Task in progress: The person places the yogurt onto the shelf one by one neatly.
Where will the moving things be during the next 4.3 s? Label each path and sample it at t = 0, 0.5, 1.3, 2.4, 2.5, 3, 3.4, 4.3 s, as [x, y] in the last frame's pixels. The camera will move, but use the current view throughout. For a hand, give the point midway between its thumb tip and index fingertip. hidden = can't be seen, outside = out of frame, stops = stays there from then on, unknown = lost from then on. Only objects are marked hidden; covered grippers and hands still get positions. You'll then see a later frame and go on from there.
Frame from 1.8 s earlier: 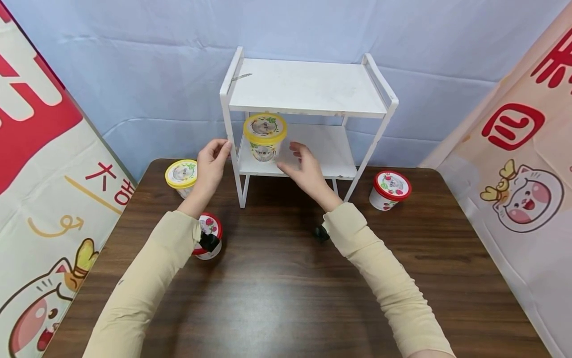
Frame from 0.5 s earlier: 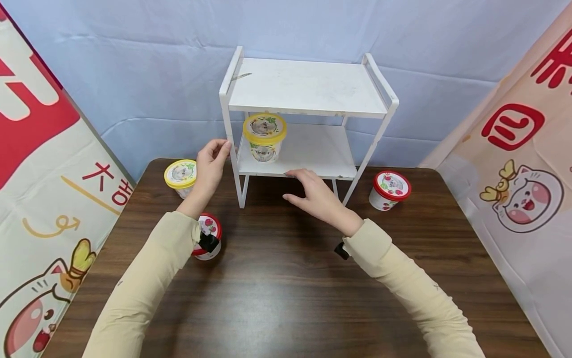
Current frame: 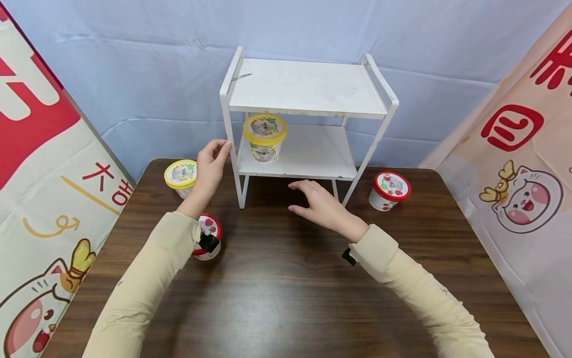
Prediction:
right hand: [296, 197] [300, 205] [312, 217] [331, 225] [332, 226] [340, 227] [346, 227] [360, 226]

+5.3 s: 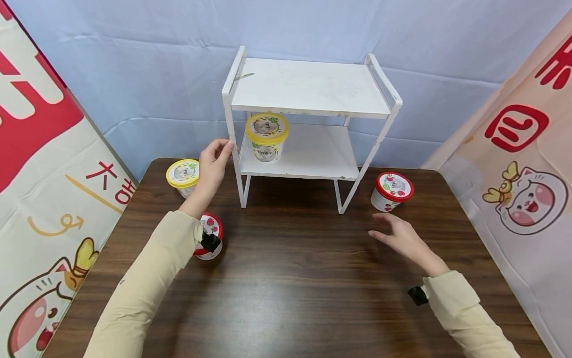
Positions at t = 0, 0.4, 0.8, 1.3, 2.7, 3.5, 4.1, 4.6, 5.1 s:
right hand: [378, 223] [384, 222] [389, 217] [397, 213] [417, 201] [415, 198] unknown

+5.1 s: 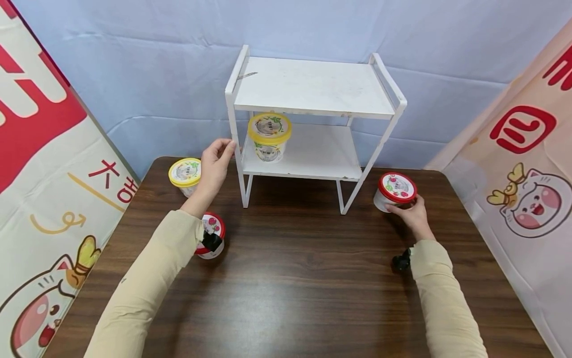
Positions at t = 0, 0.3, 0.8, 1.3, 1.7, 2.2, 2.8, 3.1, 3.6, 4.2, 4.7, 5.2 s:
white yogurt tub with red lid: [395, 193] [394, 193] [394, 193] [394, 193] [395, 193] [399, 193] [406, 191] [409, 191] [410, 193] [407, 195] [405, 197] [403, 199]

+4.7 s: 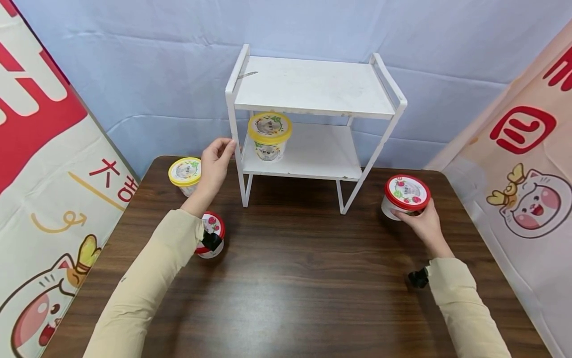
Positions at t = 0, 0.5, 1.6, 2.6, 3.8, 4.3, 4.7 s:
white yogurt tub with red lid: [405, 197] [403, 199] [394, 207] [384, 211] [370, 212] [360, 212] [353, 212]
right hand: [414, 200] [412, 203] [403, 211] [392, 214] [379, 215] [369, 215] [363, 215]

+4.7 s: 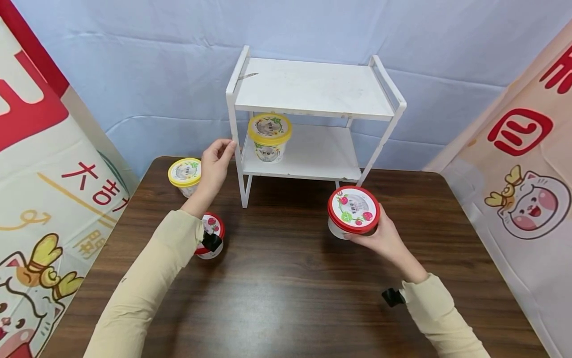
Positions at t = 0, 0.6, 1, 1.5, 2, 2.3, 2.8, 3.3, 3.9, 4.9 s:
white yogurt tub with red lid: [352, 213] [342, 213] [336, 213] [331, 211] [323, 207] [322, 204] [322, 199] [321, 193] [317, 183] [315, 168]
right hand: [362, 216] [352, 217] [346, 216] [341, 214] [334, 208] [332, 205] [331, 201] [330, 195] [325, 186] [322, 168]

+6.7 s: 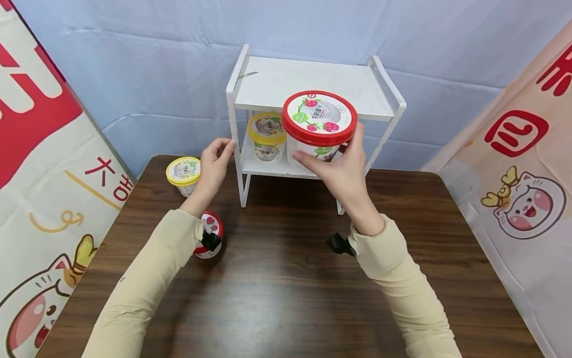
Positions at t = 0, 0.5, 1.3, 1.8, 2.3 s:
white yogurt tub with red lid: [318, 131] [319, 120] [312, 96] [307, 82] [299, 70]
right hand: [323, 134] [324, 121] [317, 96] [311, 81] [304, 69]

